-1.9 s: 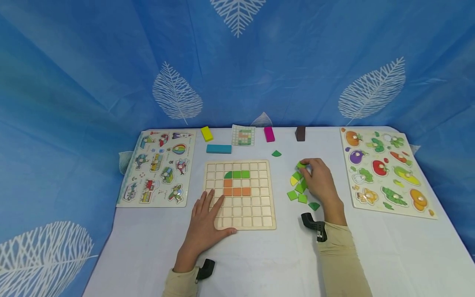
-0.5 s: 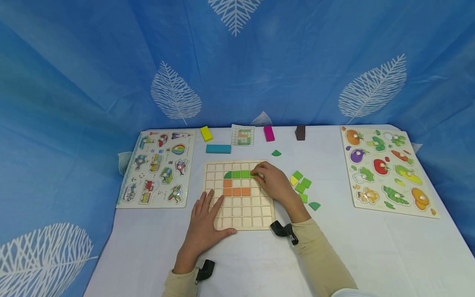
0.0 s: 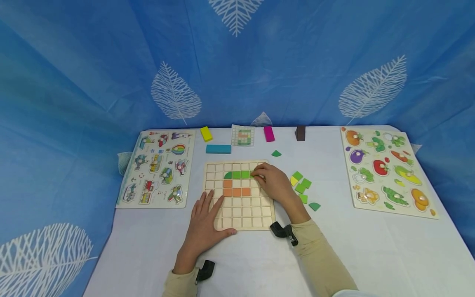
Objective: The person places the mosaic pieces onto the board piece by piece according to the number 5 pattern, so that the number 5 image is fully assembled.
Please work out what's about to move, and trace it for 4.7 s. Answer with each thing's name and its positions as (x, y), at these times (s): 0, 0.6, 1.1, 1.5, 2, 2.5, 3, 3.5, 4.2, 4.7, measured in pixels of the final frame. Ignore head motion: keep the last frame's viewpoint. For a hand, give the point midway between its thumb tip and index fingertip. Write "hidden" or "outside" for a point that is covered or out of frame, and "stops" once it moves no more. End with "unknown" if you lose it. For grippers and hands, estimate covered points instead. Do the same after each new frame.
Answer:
yellow quarter-circle tile: (294, 181) (294, 180) (293, 180) (289, 180) (288, 179) (285, 177) (284, 178) (281, 178) (256, 191) (254, 193)
light green square tile: (298, 176) (299, 177) (299, 178) (289, 171) stops
right hand: (254, 177) (275, 175) (297, 180) (292, 180) (289, 178) (286, 179) (284, 179) (280, 179) (256, 191) (254, 194)

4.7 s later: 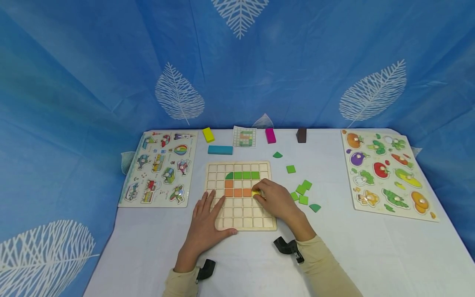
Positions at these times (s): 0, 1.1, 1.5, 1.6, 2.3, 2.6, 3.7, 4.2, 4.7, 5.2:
light green square tile: (295, 196) (294, 197) (293, 197) (292, 196) (257, 201) stops
light green square tile: (304, 200) (304, 200) (304, 200) (304, 200) (304, 200) (304, 200) hidden (304, 199) (299, 201) (263, 208)
right hand: (255, 194) (284, 194) (294, 197) (293, 197) (258, 206) (255, 207) (274, 204) (304, 202) (302, 203) (266, 212)

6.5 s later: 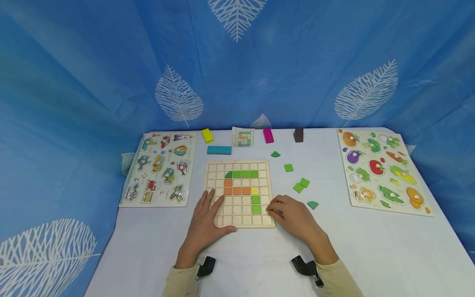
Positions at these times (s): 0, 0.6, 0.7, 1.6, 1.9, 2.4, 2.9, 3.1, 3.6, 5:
dark green quarter-circle tile: (313, 205) (313, 204) (306, 205) (296, 208) (289, 208) (286, 208) (260, 221) stops
right hand: (271, 214) (313, 206) (307, 207) (294, 210) (287, 211) (283, 209) (258, 221) (256, 220) (255, 221) (298, 200)

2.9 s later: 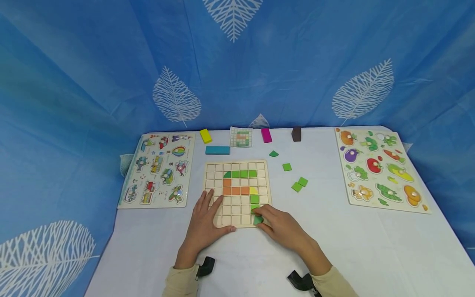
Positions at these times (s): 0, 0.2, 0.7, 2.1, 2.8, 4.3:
light green square tile: (297, 187) (297, 187) (297, 187) (293, 193) (245, 216) (246, 219)
right hand: (256, 220) (254, 220) (254, 220) (297, 199) (249, 221) (290, 189)

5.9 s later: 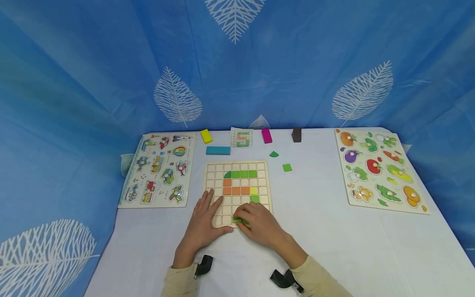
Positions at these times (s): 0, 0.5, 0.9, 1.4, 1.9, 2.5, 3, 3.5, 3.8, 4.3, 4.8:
dark green quarter-circle tile: (274, 154) (274, 154) (274, 154) (274, 154) (274, 154) (274, 154) (274, 154) (277, 160) (277, 161) (251, 194) (225, 221)
right hand: (237, 223) (235, 225) (236, 225) (235, 226) (236, 226) (268, 181) (277, 154) (278, 161) (278, 161) (251, 196) (226, 227)

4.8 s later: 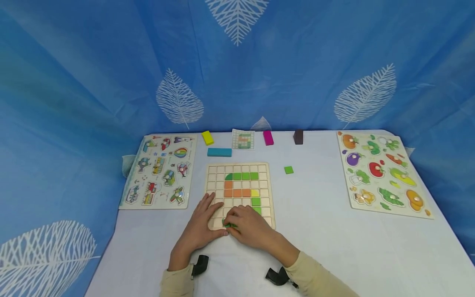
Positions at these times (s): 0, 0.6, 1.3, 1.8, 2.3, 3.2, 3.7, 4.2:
light green square tile: (289, 170) (289, 170) (289, 170) (289, 170) (289, 170) (282, 176) (233, 209) hidden
right hand: (227, 229) (228, 227) (230, 228) (250, 206) (292, 174) (285, 177) (236, 212) unknown

